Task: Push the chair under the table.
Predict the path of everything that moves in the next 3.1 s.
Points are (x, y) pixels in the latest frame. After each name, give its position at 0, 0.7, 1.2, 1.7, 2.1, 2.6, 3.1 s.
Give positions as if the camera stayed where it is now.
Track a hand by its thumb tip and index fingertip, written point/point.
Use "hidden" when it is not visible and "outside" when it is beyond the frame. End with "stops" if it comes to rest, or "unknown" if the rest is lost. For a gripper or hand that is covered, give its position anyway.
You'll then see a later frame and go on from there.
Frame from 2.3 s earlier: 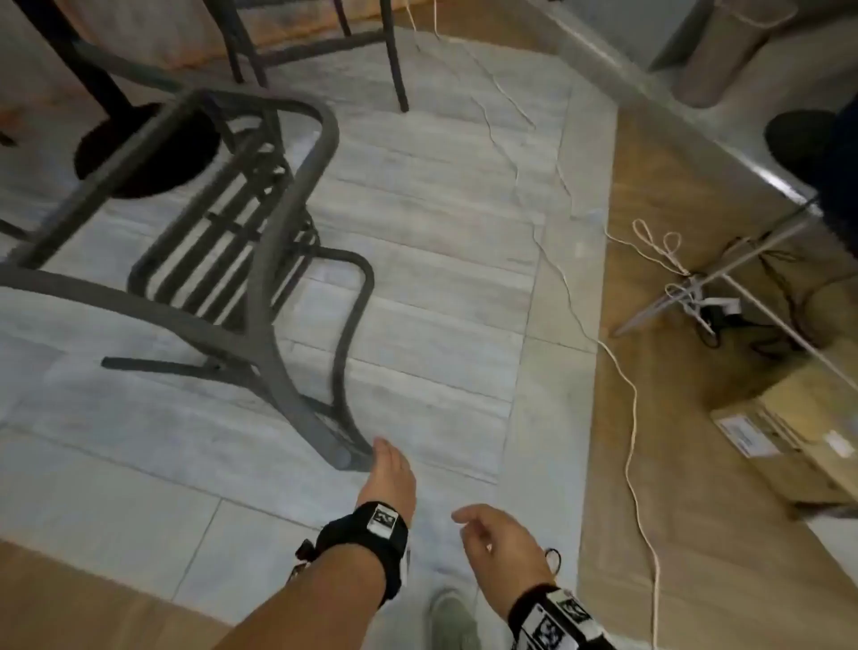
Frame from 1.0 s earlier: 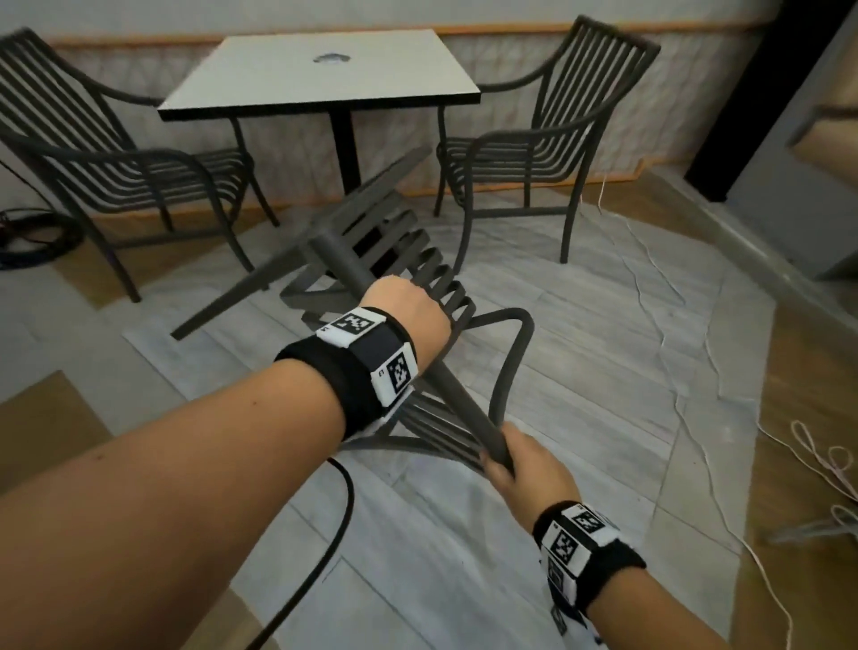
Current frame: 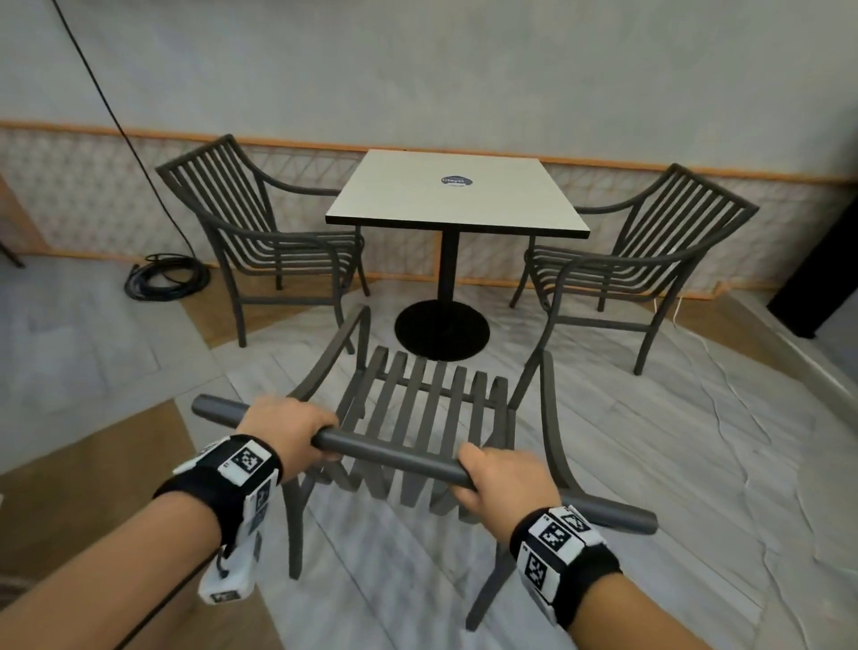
dark gray slatted armchair: (418, 442) (413, 439) (443, 391) (450, 351) (445, 325) (440, 307) (441, 299)
left hand: (337, 446)/(330, 439) (374, 476)/(366, 466) (425, 408)/(409, 404) (438, 340)/(427, 340) (432, 297)/(423, 299) (431, 273)/(422, 275) (430, 258)/(424, 259)
right hand: (449, 479)/(462, 470) (401, 476)/(410, 467) (440, 399)/(448, 392) (455, 334)/(461, 330) (443, 295)/(453, 293) (442, 266)/(448, 265) (443, 254)/(449, 251)

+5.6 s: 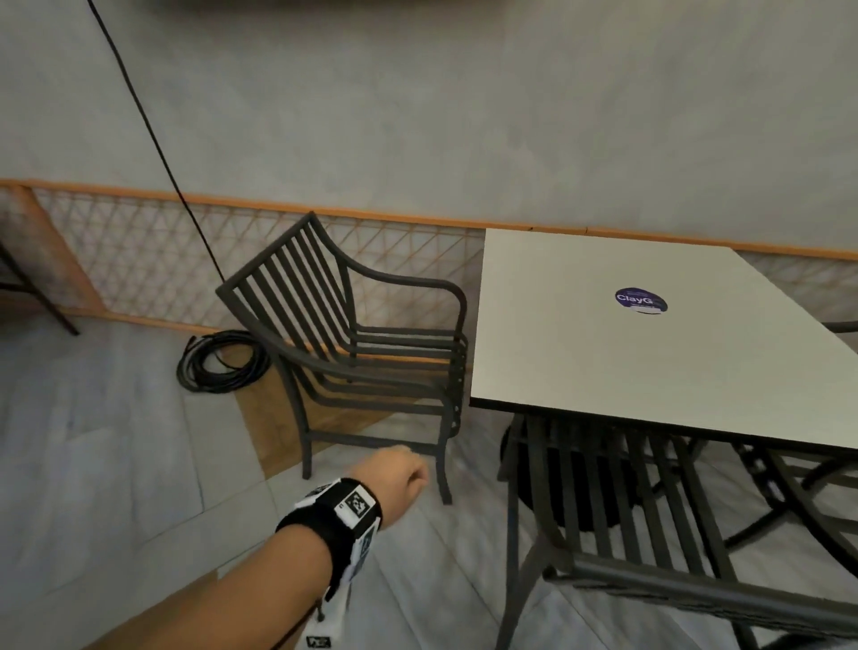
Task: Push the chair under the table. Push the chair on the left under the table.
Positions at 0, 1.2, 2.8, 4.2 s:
dark gray slatted armchair: (355, 359) hidden (355, 330) (367, 327)

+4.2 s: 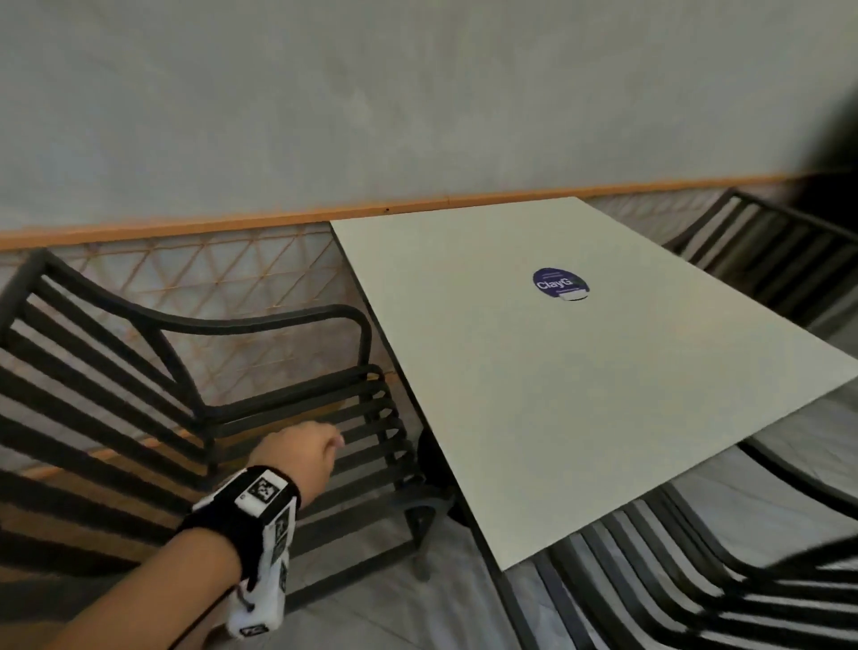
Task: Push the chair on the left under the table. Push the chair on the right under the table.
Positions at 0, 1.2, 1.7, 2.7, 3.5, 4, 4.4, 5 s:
dark gray slatted armchair: (771, 261) (771, 261) (771, 261) (771, 261) (771, 310) (759, 310) (744, 308) (735, 306)

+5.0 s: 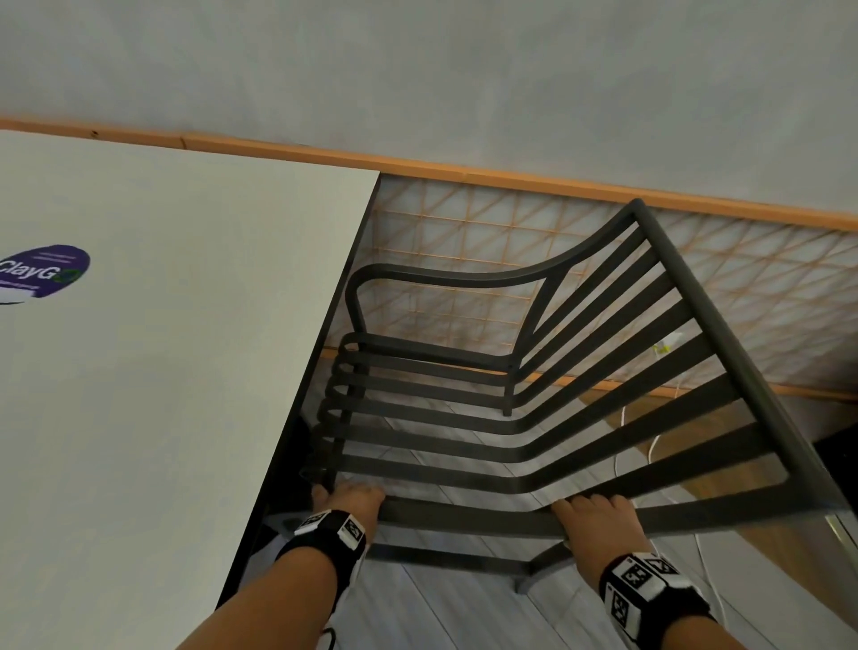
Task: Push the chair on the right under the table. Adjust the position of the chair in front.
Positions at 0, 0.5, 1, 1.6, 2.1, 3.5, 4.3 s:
dark gray slatted armchair: (523, 432) (524, 437) (518, 436) (506, 452) stops
left hand: (359, 514)/(377, 493) (352, 539)/(375, 486) (387, 589)/(392, 524) unknown
right hand: (555, 534)/(547, 503) (564, 539)/(552, 507) (533, 573)/(525, 500) unknown

